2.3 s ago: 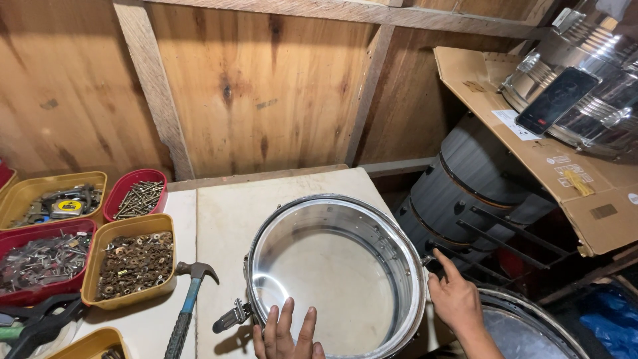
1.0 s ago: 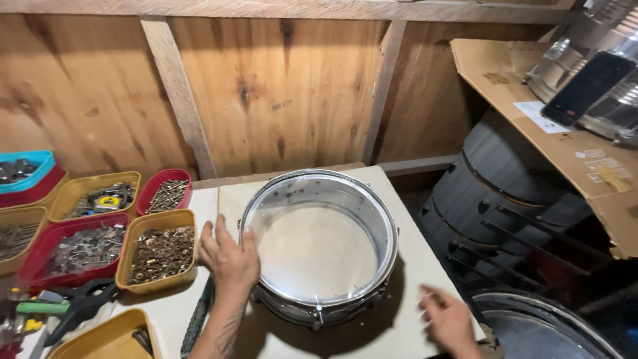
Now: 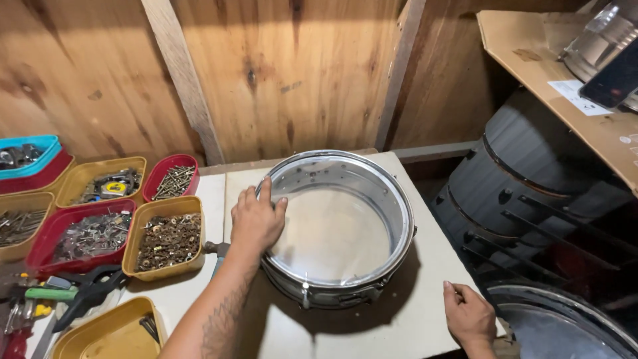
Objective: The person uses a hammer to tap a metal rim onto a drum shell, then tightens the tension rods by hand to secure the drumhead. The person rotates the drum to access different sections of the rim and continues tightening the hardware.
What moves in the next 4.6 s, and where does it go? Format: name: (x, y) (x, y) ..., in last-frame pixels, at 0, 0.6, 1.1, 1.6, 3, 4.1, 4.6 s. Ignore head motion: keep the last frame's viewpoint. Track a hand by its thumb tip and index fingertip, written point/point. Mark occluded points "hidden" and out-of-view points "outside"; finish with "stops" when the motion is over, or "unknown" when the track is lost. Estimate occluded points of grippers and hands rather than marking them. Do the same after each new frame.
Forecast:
chrome snare drum with clear head: (335, 225) (329, 225) (330, 224) (331, 222) (324, 233) (340, 245) (340, 247)
small metal drum key: (305, 293) (305, 293) (305, 293) (305, 293) hidden (246, 300) hidden
left hand: (284, 200)/(265, 179) (279, 192)/(265, 170) (280, 194)/(259, 170) (267, 189)/(244, 173) (266, 269)/(261, 279) (240, 286)/(235, 287) (258, 284)/(247, 296)
right hand: (448, 287)/(452, 293) (449, 283)/(453, 293) (451, 281)/(455, 291) (450, 281)/(454, 291) (378, 283)/(388, 264) (341, 259)/(350, 254) (367, 246)/(369, 244)

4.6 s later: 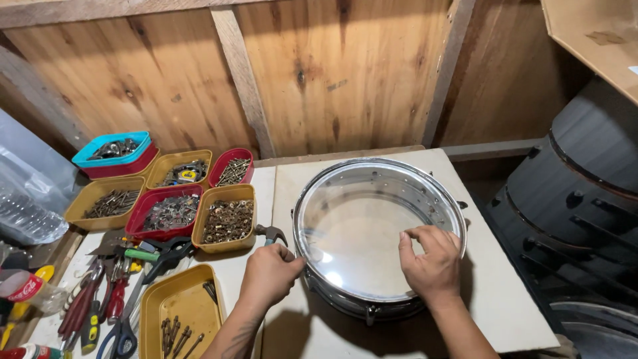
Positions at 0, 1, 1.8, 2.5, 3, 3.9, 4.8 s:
chrome snare drum with clear head: (379, 235) (379, 235) (378, 237) (377, 253) (377, 247) (375, 225) (374, 223)
small metal drum key: hidden hidden (298, 267) (278, 226) (278, 227) (335, 257) (332, 257)
left hand: (302, 262)/(292, 272) (297, 265)/(303, 265) (310, 259)/(285, 289) (288, 231)/(272, 244) (290, 230)/(272, 231) (337, 257)/(327, 262) (345, 272)/(345, 266)
right hand: (406, 236)/(407, 234) (409, 235)/(410, 236) (402, 241)/(404, 240) (305, 314)/(315, 310) (306, 311)/(314, 307) (449, 231)/(464, 218) (451, 304)/(455, 291)

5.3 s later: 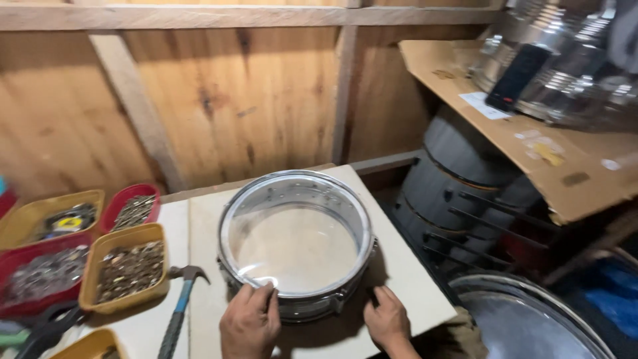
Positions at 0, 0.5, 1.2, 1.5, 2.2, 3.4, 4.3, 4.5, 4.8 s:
chrome snare drum with clear head: (296, 241) (297, 242) (315, 256) (320, 256) (303, 245) (294, 245) stops
small metal drum key: (253, 283) (260, 285) (308, 314) (328, 316) (328, 316) hidden hidden hidden hidden
left hand: (272, 296)/(270, 287) (269, 298)/(269, 289) (314, 320)/(313, 319) (258, 288)/(242, 268) (254, 276)/(222, 270) (286, 252)/(262, 230) stops
right hand: (373, 304)/(374, 296) (373, 304)/(374, 294) (396, 294)/(400, 285) (409, 293)/(412, 281) (382, 251)/(387, 241) (331, 283)/(358, 300) (351, 289)/(336, 282) (342, 294)/(350, 287) (329, 292)/(347, 291)

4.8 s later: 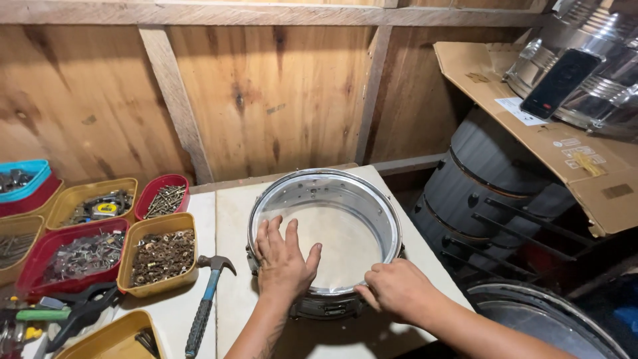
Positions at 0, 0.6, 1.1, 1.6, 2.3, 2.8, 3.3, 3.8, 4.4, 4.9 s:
chrome snare drum with clear head: (324, 238) (325, 238) (325, 238) (326, 238) (326, 237) (333, 252) (344, 267) stops
small metal drum key: hidden (415, 245) (408, 244) (414, 248) hidden hidden (444, 269) (429, 257) (433, 254) hidden
left hand: (318, 246)/(293, 222) (320, 246)/(296, 223) (320, 247)/(295, 223) (320, 247)/(295, 223) (319, 246)/(295, 223) (308, 248)/(287, 218) (295, 243)/(273, 214) (293, 240)/(271, 212) stops
right hand: (358, 287)/(375, 288) (422, 247)/(415, 237) (420, 246)/(406, 242) (415, 252)/(403, 234) (397, 235)/(409, 238) (408, 275)/(415, 281) (446, 277)/(442, 269) (438, 265)/(427, 255) (426, 261)/(446, 262) (426, 250)/(442, 268)

